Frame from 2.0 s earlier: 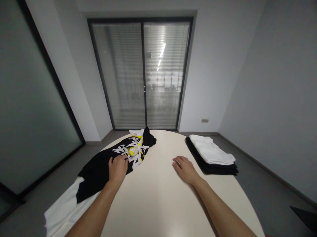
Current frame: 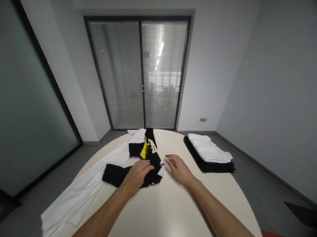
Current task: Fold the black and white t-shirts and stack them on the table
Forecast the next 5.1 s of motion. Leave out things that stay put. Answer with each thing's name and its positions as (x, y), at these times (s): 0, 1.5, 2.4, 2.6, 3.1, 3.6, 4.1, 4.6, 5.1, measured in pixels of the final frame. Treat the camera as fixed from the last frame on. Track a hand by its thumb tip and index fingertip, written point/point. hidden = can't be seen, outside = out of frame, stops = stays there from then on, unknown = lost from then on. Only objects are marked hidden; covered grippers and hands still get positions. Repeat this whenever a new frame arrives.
black printed t-shirt: (143, 162) (164, 180) (164, 188) (162, 192) (162, 189) stops
loose white t-shirt: (90, 180) (90, 180) (90, 180) (90, 180) (90, 180) (98, 167) (97, 167) (107, 153) (117, 153)
left hand: (145, 171)/(154, 170) (156, 178)/(159, 166) (161, 184)/(163, 188) (155, 176)/(156, 168) (138, 165)/(130, 158) (123, 159)/(116, 158) (120, 161)/(115, 156) (108, 148)/(109, 148) unknown
right hand: (168, 161)/(165, 157) (185, 151)/(180, 152) (171, 171)/(167, 160) (168, 170)/(164, 164) (177, 158)/(175, 152) (179, 154)/(178, 157) stops

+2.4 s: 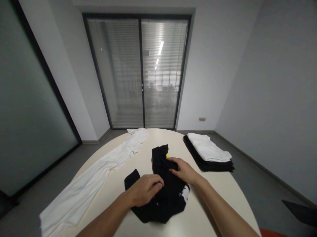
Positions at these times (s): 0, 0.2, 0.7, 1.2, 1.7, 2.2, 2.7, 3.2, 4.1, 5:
black printed t-shirt: (164, 187) (163, 191) (162, 188) (161, 187) (162, 188) (162, 187) (162, 187) (161, 187) (162, 188) (156, 184)
loose white t-shirt: (92, 178) (92, 178) (92, 178) (97, 166) (97, 166) (107, 152) (116, 152) (124, 153) (108, 153) (104, 160)
left hand: (162, 183)/(163, 187) (156, 175)/(156, 167) (138, 165)/(130, 157) (123, 158)/(116, 157) (120, 160)/(115, 155) (108, 147)/(109, 147) unknown
right hand: (171, 170)/(167, 159) (169, 169)/(164, 163) (177, 157)/(175, 151) (179, 153)/(178, 156) (179, 153)/(179, 157) (179, 153)/(179, 158) (179, 154)/(178, 158) (177, 155)/(177, 158) (180, 153)/(178, 153) (174, 161)/(174, 152)

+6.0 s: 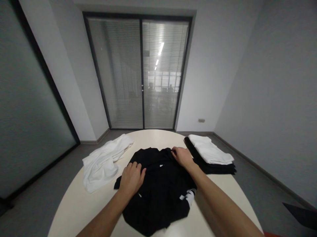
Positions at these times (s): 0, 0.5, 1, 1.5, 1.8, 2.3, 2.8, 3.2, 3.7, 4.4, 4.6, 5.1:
black printed t-shirt: (157, 187) (157, 182) (157, 183) (157, 179) (157, 180) (156, 176) (154, 171) (155, 168) (155, 167) (155, 168) (156, 168) (157, 166)
left hand: (144, 168)/(140, 171) (144, 167)/(144, 161) (148, 169)/(147, 161) (137, 165)/(136, 158) (138, 174)/(138, 170) (135, 165)/(135, 167) (138, 165)/(134, 154) (129, 158)/(123, 149) unknown
right hand: (172, 152)/(172, 151) (174, 146)/(173, 141) (167, 163)/(170, 158) (166, 158)/(170, 152) (174, 169)/(170, 166) (180, 172)/(177, 172) (181, 164)/(180, 162) (197, 152)/(193, 155) (184, 162)/(180, 158) (195, 158)/(193, 148) (188, 162)/(186, 156) (197, 158)/(193, 156)

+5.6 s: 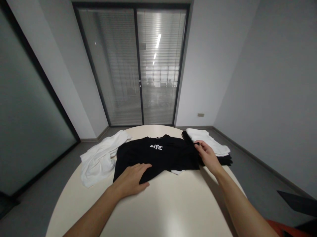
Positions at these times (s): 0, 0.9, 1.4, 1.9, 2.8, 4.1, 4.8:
black printed t-shirt: (154, 157) (157, 166) (157, 185) (157, 189) (157, 179) (154, 168) (156, 176)
left hand: (146, 182)/(151, 166) (135, 188)/(139, 186) (131, 229)/(137, 230) outside (132, 146)/(130, 145) (135, 140)/(133, 131) (155, 165)/(151, 153)
right hand: (195, 144)/(193, 144) (193, 161)/(192, 163) (197, 198)/(196, 194) outside/(196, 230) (179, 146)/(180, 144) (173, 140)/(173, 136) (171, 150)/(171, 147)

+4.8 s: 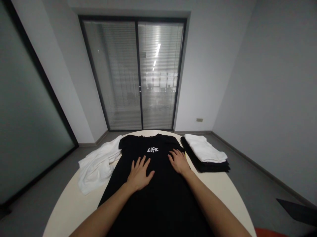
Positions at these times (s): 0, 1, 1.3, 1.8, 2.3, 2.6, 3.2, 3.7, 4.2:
black printed t-shirt: (155, 183) (152, 189) (152, 189) (152, 188) (153, 190) (153, 190) (153, 181) stops
left hand: (153, 171)/(150, 159) (127, 173)/(124, 166) (132, 179)/(135, 177) (137, 184)/(132, 189) (138, 189)/(132, 195) (150, 166)/(149, 163) (154, 166)/(152, 158) stops
right hand: (169, 155)/(170, 152) (159, 197)/(153, 184) (155, 220)/(147, 207) (150, 220)/(148, 220) outside (158, 184)/(157, 184) (182, 148)/(180, 148) (182, 145)/(181, 140) (172, 154)/(169, 142)

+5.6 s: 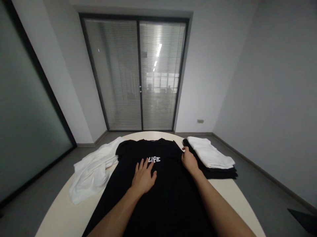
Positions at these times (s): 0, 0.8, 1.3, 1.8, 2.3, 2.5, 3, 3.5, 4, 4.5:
black printed t-shirt: (154, 188) (152, 182) (151, 181) (154, 189) (153, 190) stops
right hand: (184, 154)/(183, 150) (174, 144)/(173, 142) (173, 141)/(174, 139) (167, 163)/(170, 153) (178, 153)/(178, 154) (174, 157)/(175, 152) (180, 155)/(178, 152) (185, 160)/(187, 157) (180, 160)/(181, 154) (171, 161)/(169, 154)

